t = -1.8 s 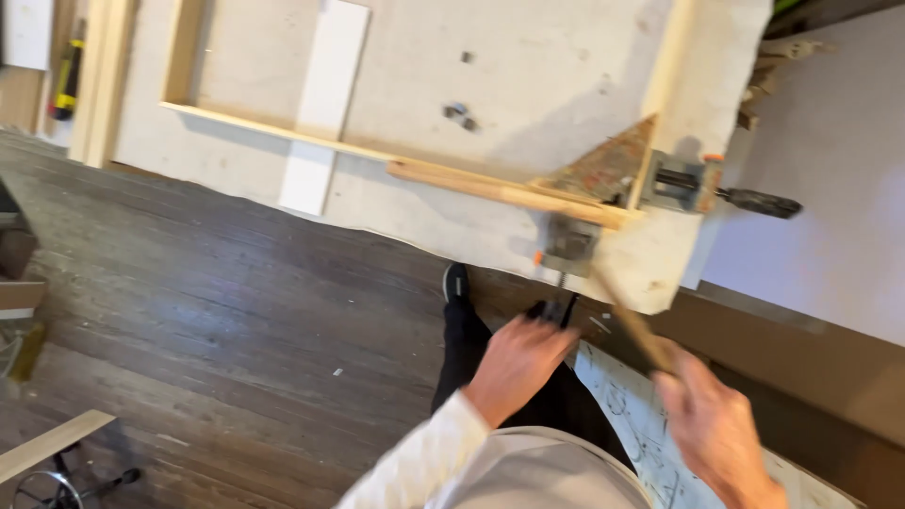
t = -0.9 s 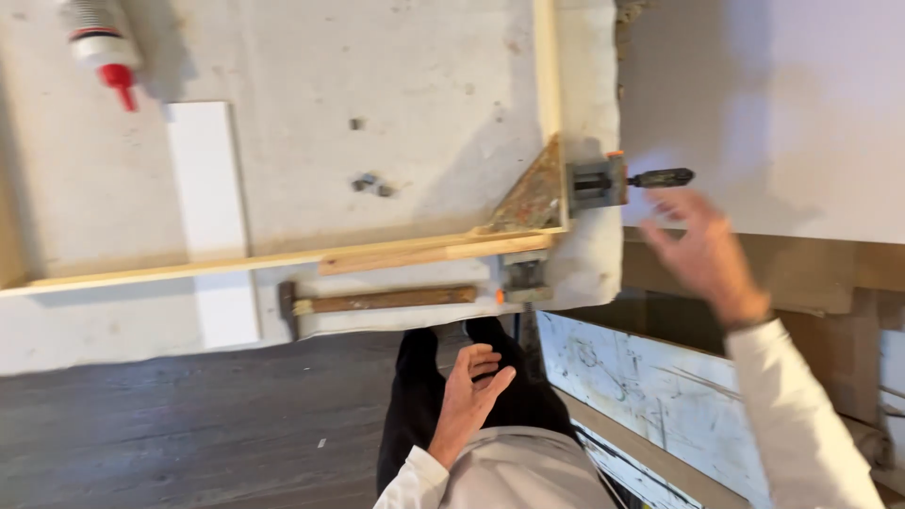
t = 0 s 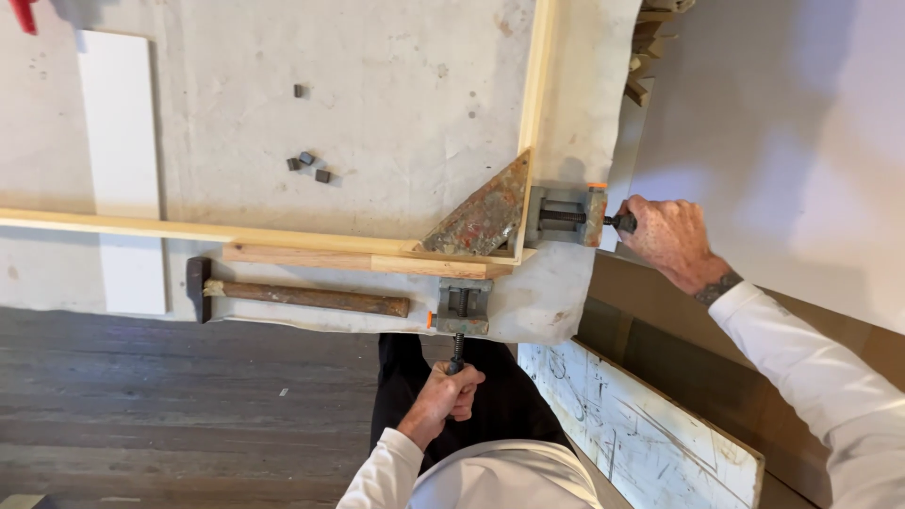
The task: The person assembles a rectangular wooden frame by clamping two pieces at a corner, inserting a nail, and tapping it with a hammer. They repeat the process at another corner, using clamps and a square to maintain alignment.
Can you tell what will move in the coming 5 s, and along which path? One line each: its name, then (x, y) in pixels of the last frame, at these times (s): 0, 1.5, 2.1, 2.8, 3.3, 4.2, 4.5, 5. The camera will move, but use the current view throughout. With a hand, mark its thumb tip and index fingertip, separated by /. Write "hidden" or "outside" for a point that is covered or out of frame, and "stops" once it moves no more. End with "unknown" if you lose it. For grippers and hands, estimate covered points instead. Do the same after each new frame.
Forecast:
rusty triangular metal plate: (486, 216) (486, 216) (486, 216) (486, 216) (486, 216) (497, 202) (494, 204) (444, 146)
black clamp screw handle: (639, 223) (650, 222) (660, 219) (651, 223) (653, 222) (650, 222) (652, 225) (637, 224)
left hand: (484, 377)/(453, 388) (452, 384)/(461, 390) (445, 385)/(473, 416) (446, 403)/(461, 401) (461, 373)/(429, 357) (500, 246)/(466, 174) (498, 246)/(464, 175) (461, 187)/(405, 109)
right hand: (628, 223)/(632, 213) (684, 191)/(647, 226) (660, 234)/(675, 221) (657, 237)/(655, 214) (681, 183)/(654, 227) (659, 205)/(655, 226) (659, 243)/(663, 221) (673, 220)/(675, 200)

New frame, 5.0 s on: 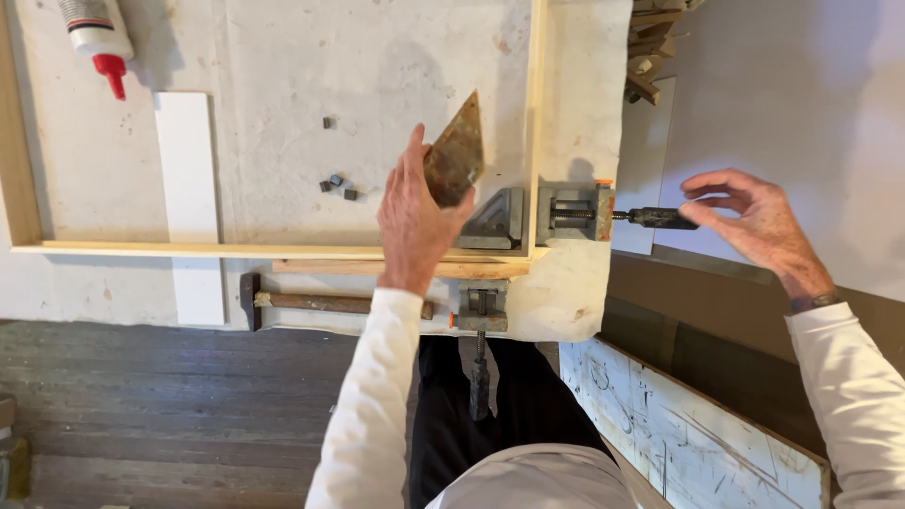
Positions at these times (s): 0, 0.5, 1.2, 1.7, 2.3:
rectangular wooden frame: (276, 250) (276, 250) (277, 256) (292, 262) (298, 262)
rusty triangular metal plate: (454, 157) (434, 159) stops
left hand: (472, 192)/(416, 127) (302, 261)/(288, 248) (214, 246)/(242, 259) (248, 245)/(253, 262) (218, 239)/(226, 253)
right hand: (684, 209)/(686, 190) (669, 161)/(665, 145) outside (520, 27)/(527, 6) outside

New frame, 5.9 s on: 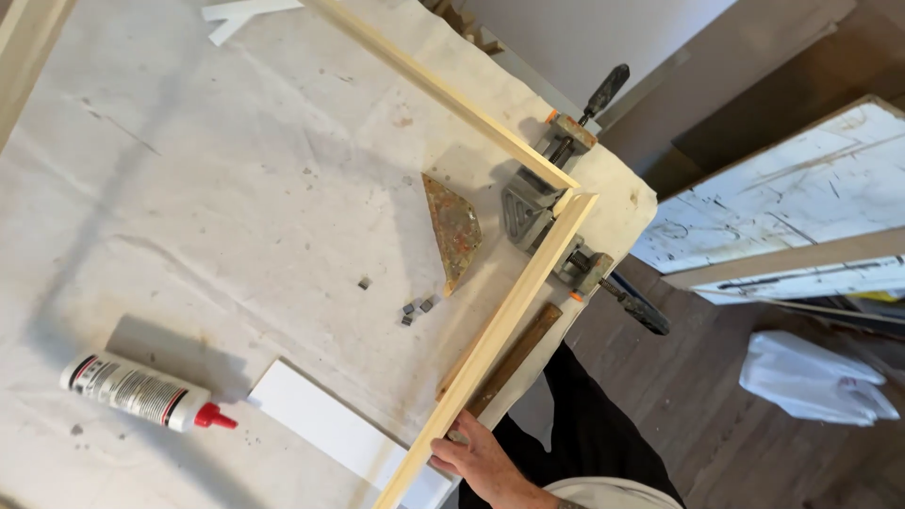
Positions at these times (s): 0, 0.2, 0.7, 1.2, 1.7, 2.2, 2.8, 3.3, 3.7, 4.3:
rectangular wooden frame: (488, 346) (485, 343) (484, 336) (471, 340) (455, 366) stops
rusty triangular metal plate: (452, 229) (452, 229) (452, 229) (452, 229) (475, 233) (522, 212) (535, 199) stops
short scrap wood strip: (452, 373) (452, 373) (452, 373) (452, 373) (452, 373) (452, 373) (452, 373) (452, 373) (526, 298) (548, 266)
right hand: (432, 431)/(432, 410) (417, 436)/(413, 428) (416, 412)/(422, 409) (417, 429)/(423, 424) (613, 283)/(604, 285) (505, 125)/(502, 114) (526, 120)/(510, 112) (671, 260)/(661, 252) (656, 308)/(647, 292) (650, 320)/(642, 295)

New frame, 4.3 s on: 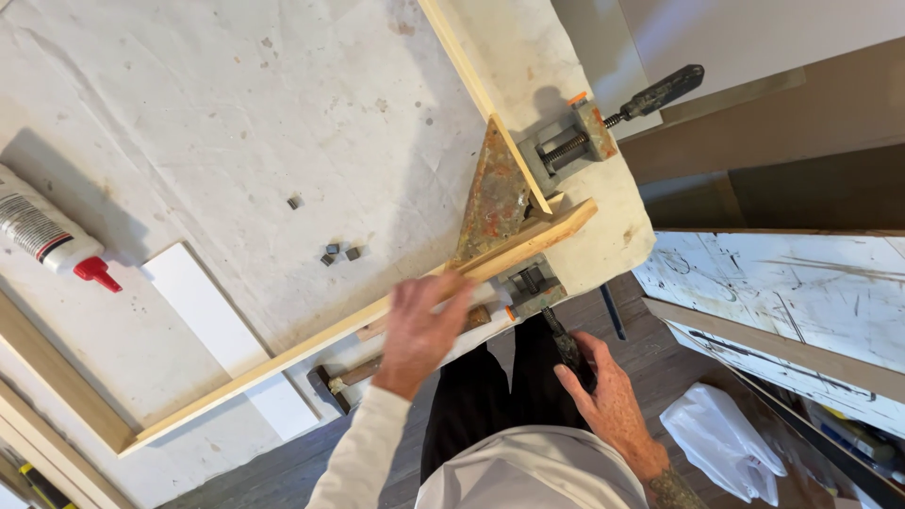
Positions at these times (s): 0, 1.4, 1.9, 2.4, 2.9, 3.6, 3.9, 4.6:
rectangular wooden frame: (318, 341) (318, 341) (318, 341) (318, 341) (318, 341) (318, 341) (318, 341) (333, 325)
short scrap wood strip: (481, 270) (447, 289) stops
black clamp screw handle: (574, 361) (571, 362) (567, 358) (566, 360) (565, 352) (563, 335) (569, 338) (577, 349)
left hand: (456, 288)/(471, 282) (500, 255)/(518, 244) (503, 255)/(520, 245) (504, 254)/(520, 244) (504, 256)/(520, 247) (509, 257)/(521, 246) (513, 260)/(525, 241) (547, 243)/(544, 177)
right hand: (561, 369)/(573, 336) (565, 370)/(578, 346) (571, 341)/(551, 366) (571, 351)/(554, 364) (579, 363)/(566, 350) (535, 333)/(565, 353) (539, 347)/(570, 369) outside

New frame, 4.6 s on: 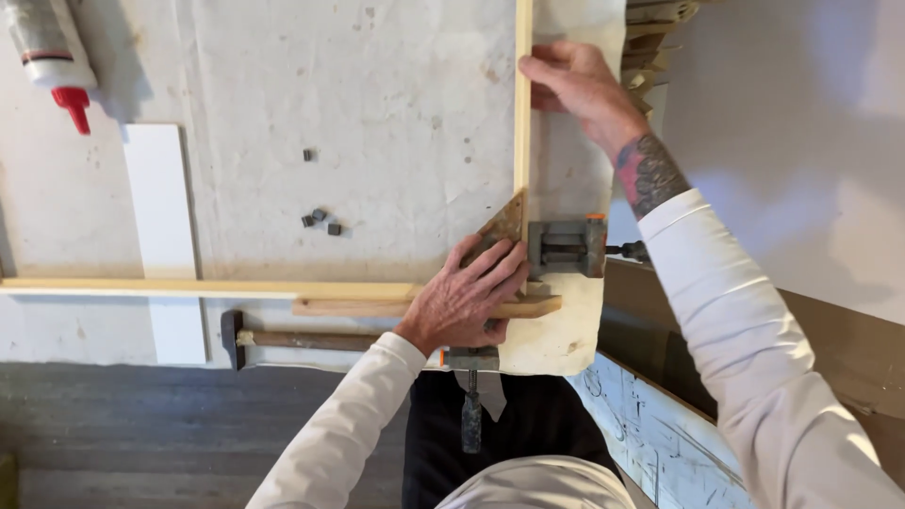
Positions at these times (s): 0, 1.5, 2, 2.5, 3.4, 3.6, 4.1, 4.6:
black clamp screw handle: (635, 252) (665, 254) (650, 253) (656, 251) (655, 258) (653, 255) stops
left hand: (497, 322)/(525, 268) (507, 312)/(521, 280) (506, 310)/(515, 282) (508, 311)/(521, 282) (504, 317)/(515, 288) stops
right hand: (519, 68)/(516, 58) (659, 271)/(668, 239) (654, 269)/(656, 252) (660, 227)/(666, 279) (662, 271)/(665, 237) (672, 259)/(653, 240) (633, 269)/(640, 243) (630, 264)/(647, 264)

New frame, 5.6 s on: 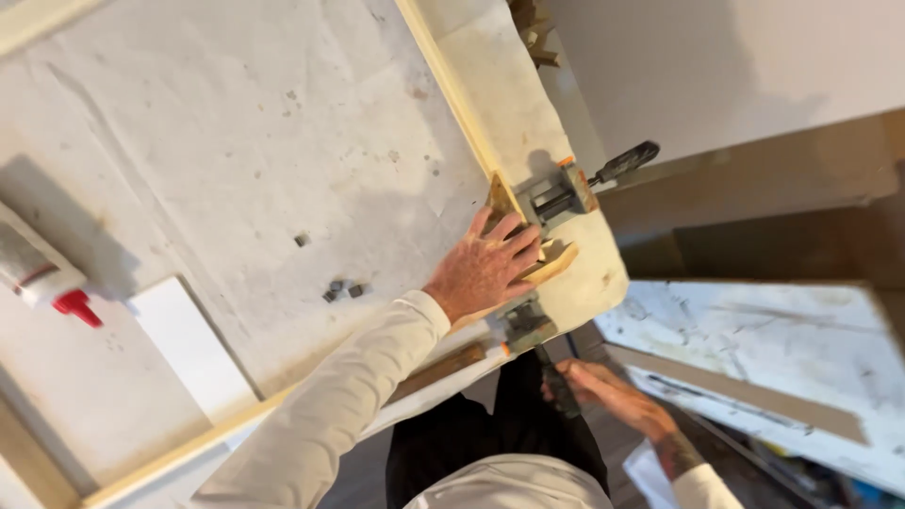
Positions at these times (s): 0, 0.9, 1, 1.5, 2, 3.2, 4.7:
rectangular wooden frame: (240, 421) (240, 421) (240, 421) (240, 421) (404, 337) (396, 344) (413, 333)
short scrap wood strip: (540, 276) (540, 276) (540, 276) (489, 317) (492, 311) (465, 330) (472, 327)
black clamp screw handle: (560, 390) (564, 397) (564, 393) hidden hidden (584, 393) (584, 393)
left hand: (533, 285)/(533, 241) (538, 289)/(542, 250) (538, 291)/(541, 250) (544, 284)/(552, 241) (423, 333)/(427, 317) (423, 339)/(431, 318) (430, 332)/(438, 315)
right hand: (572, 364)/(547, 383) (582, 398)/(544, 415) (573, 406)/(555, 405) (498, 327)/(570, 268) (498, 325)/(565, 271) (504, 323)/(530, 285) (510, 322)/(538, 278)

